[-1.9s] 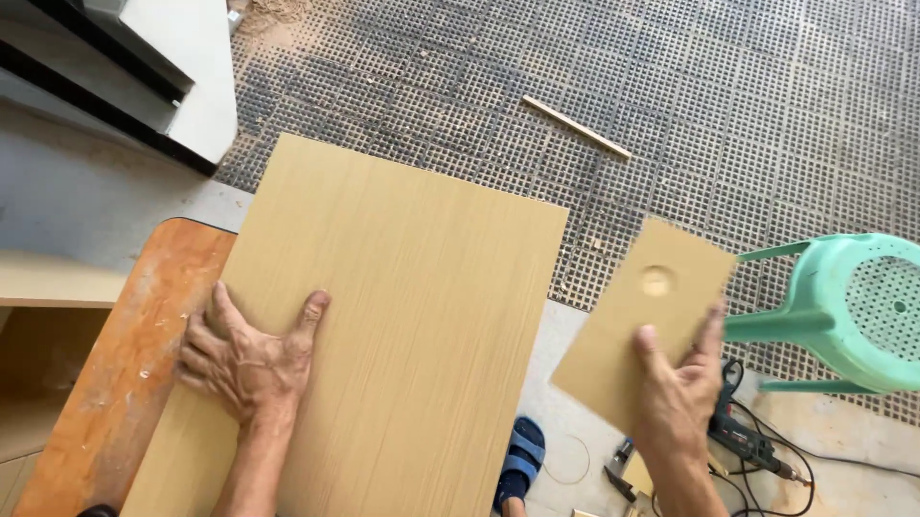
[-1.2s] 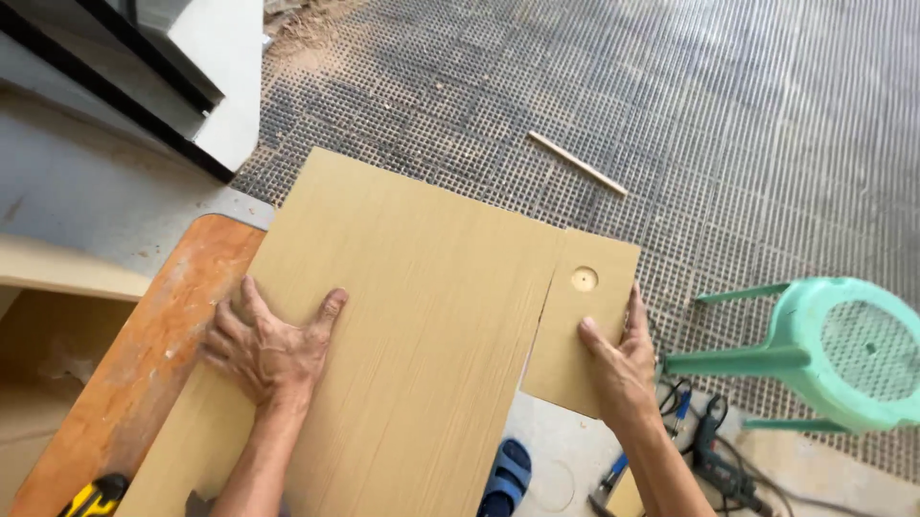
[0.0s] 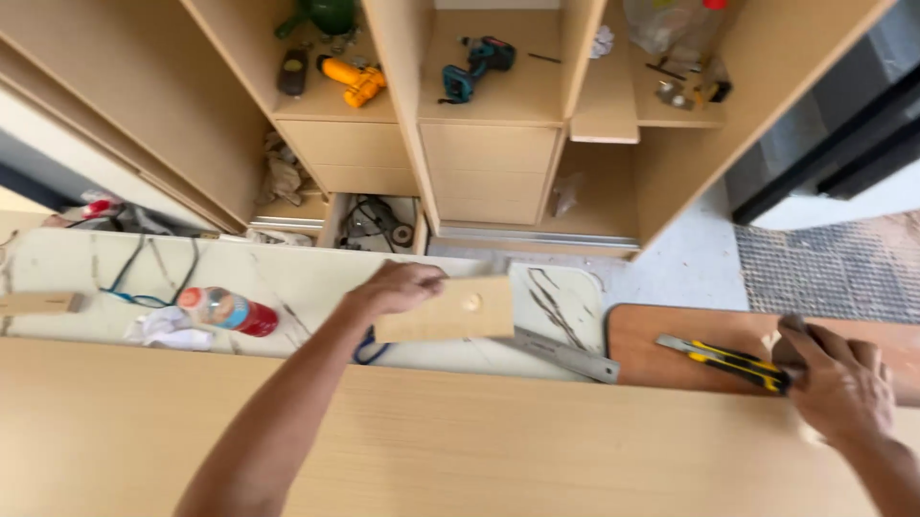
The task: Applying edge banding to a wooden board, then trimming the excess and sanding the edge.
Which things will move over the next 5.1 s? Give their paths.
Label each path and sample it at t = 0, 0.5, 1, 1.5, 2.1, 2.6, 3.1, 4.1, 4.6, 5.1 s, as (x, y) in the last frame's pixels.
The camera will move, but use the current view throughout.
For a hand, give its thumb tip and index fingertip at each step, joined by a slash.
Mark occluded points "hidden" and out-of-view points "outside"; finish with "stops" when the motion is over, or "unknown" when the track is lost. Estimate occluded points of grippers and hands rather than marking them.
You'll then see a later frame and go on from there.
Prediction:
small wooden block with round recess: (443, 309) (467, 331) stops
yellow and black utility knife: (730, 363) (730, 363) (714, 350) outside outside outside outside outside outside outside
crumpled grey rag: (805, 352) (819, 466) stops
left hand: (441, 284)/(440, 279) (398, 337)/(403, 284) (378, 331)/(379, 292) (613, 425)/(632, 375) outside outside outside outside outside outside
right hand: (796, 372)/(783, 322) (729, 396)/(734, 364) (711, 356)/(718, 333) outside outside outside outside outside outside outside

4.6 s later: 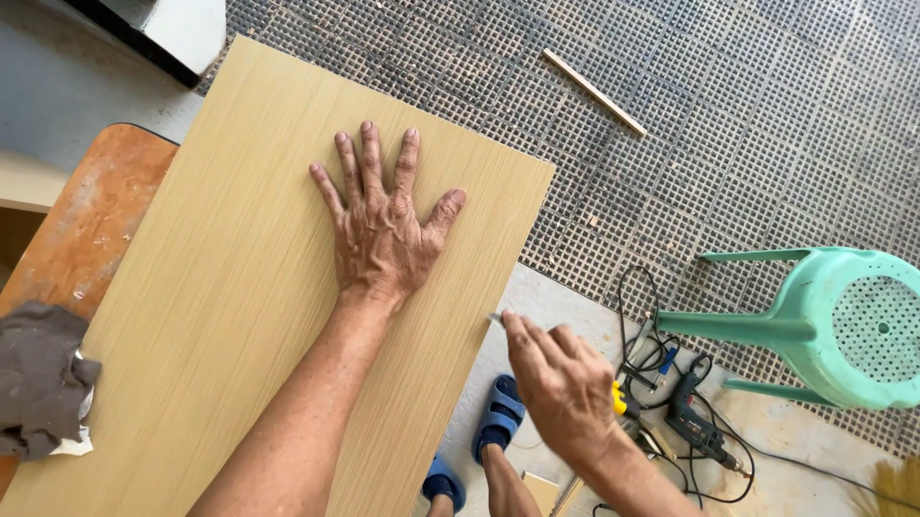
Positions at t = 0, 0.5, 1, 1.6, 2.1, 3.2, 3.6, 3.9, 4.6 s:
yellow and black utility knife: (589, 382) (591, 466) (537, 349) (593, 234) (579, 256) outside outside stops
blue-handled scissors: outside outside outside outside outside outside outside outside (631, 340)
left hand: (461, 194)/(409, 132) (503, 258)/(497, 148) (518, 205)/(502, 147) (474, 164)/(454, 113) (469, 157)/(445, 108) outside outside outside (474, 215)/(411, 132)
right hand: (514, 341)/(510, 312) (543, 429)/(546, 406) (515, 346)/(518, 346) (552, 215)/(565, 240) (558, 209)/(559, 236) outside outside outside (567, 320)/(588, 341)

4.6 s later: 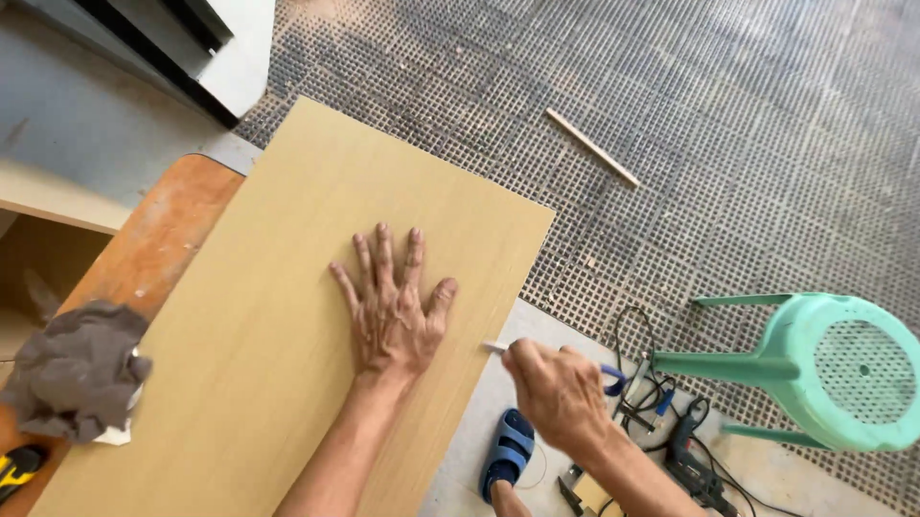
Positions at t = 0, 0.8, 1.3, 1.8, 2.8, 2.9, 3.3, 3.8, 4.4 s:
blue-handled scissors: (553, 365) (605, 224) (605, 214) (582, 289) (529, 459) outside (536, 357) (581, 296) (512, 419)
left hand: (448, 280)/(411, 229) (458, 270)/(420, 216) (468, 276)/(435, 215) (541, 229)/(522, 182) (423, 415)/(429, 368) (423, 413)/(429, 369) (423, 409)/(428, 364) (420, 402)/(427, 358) (430, 402)/(425, 350)
right hand: (507, 349)/(524, 365) (574, 207)/(576, 235) (591, 193)/(588, 208) unknown

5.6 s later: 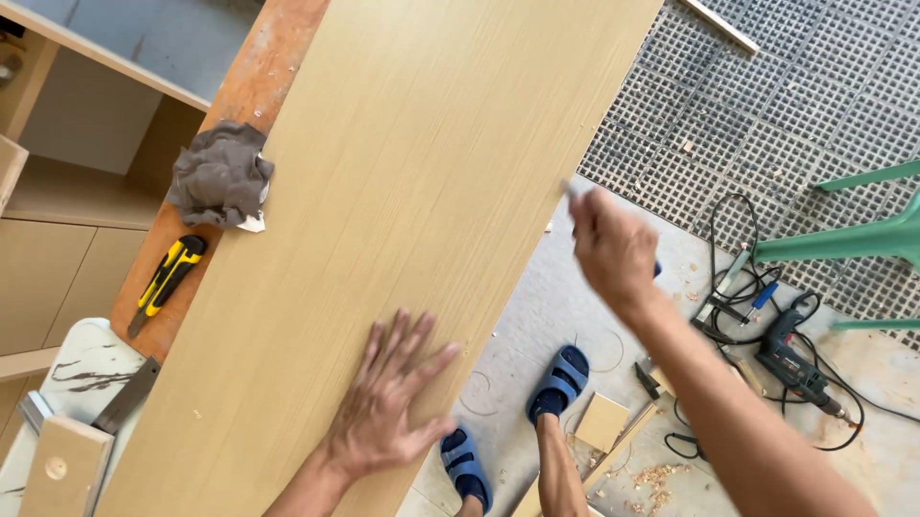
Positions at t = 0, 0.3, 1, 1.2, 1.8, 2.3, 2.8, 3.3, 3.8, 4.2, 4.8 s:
blue-handled scissors: (604, 223) (512, 430) (609, 264) (552, 367) (509, 441) (489, 483) outside outside (485, 479) (520, 396) outside
left hand: (452, 420)/(451, 336) (401, 416)/(402, 360) (419, 416)/(421, 362) (422, 410)/(423, 353) (423, 398)/(422, 344) (421, 399)/(421, 347) (426, 409)/(424, 358) (406, 471)/(401, 409) (488, 311)/(479, 243) (447, 409)/(439, 329) outside
right hand: (571, 210)/(576, 234) (497, 392)/(505, 396) (592, 238)/(593, 262) (532, 348)/(529, 355) (496, 414)/(489, 417) (467, 449)/(468, 455) outside outside outside (508, 383)/(509, 390) outside

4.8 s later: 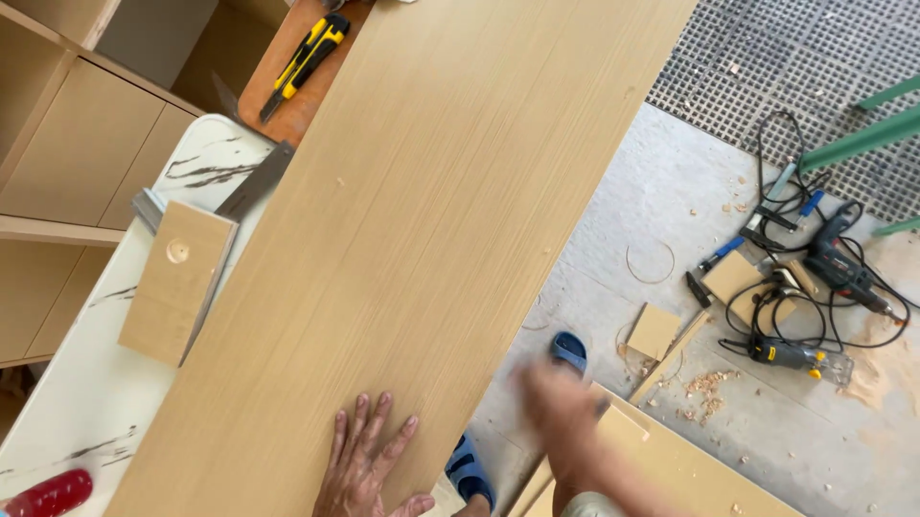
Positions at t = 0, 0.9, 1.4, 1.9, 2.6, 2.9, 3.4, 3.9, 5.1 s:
blue-handled scissors: (553, 391) (594, 255) (650, 220) (639, 202) (625, 179) (611, 250) (555, 407) outside outside
left hand: (432, 500)/(411, 420) outside/(380, 479) (509, 225)/(513, 192) (587, 194)/(583, 126) (426, 465)/(422, 432) (424, 453)/(432, 398) (393, 427)/(380, 375) (394, 421)/(377, 370) (397, 411)/(380, 359)
right hand: (538, 370)/(542, 370) (578, 233)/(580, 252) (624, 186)/(618, 212) (461, 470)/(471, 473) (610, 139)/(605, 167) (574, 229)/(588, 249) (518, 386)/(522, 391) outside outside

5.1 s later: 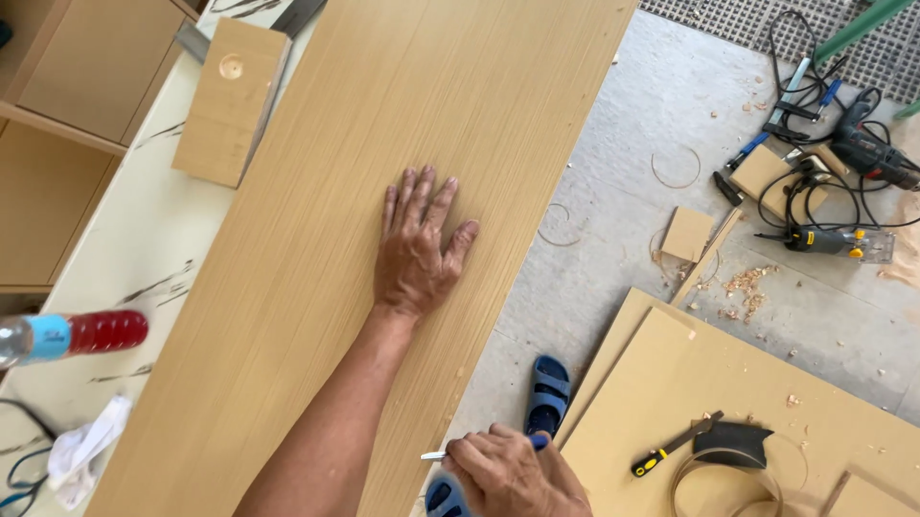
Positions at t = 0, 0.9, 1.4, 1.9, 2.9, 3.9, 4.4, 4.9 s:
blue-handled scissors: (486, 449) (532, 343) (578, 372) (498, 502) outside (494, 473) outside outside
left hand: (474, 227)/(449, 179) (437, 329)/(424, 280) (513, 304)/(515, 234) outside/(382, 477) (428, 452)/(416, 401) outside/(342, 484) outside outside
right hand: (472, 436)/(467, 441) (513, 335)/(511, 346) (557, 350)/(557, 358) (478, 468)/(475, 467) outside (452, 471)/(459, 482) outside (424, 507)/outside

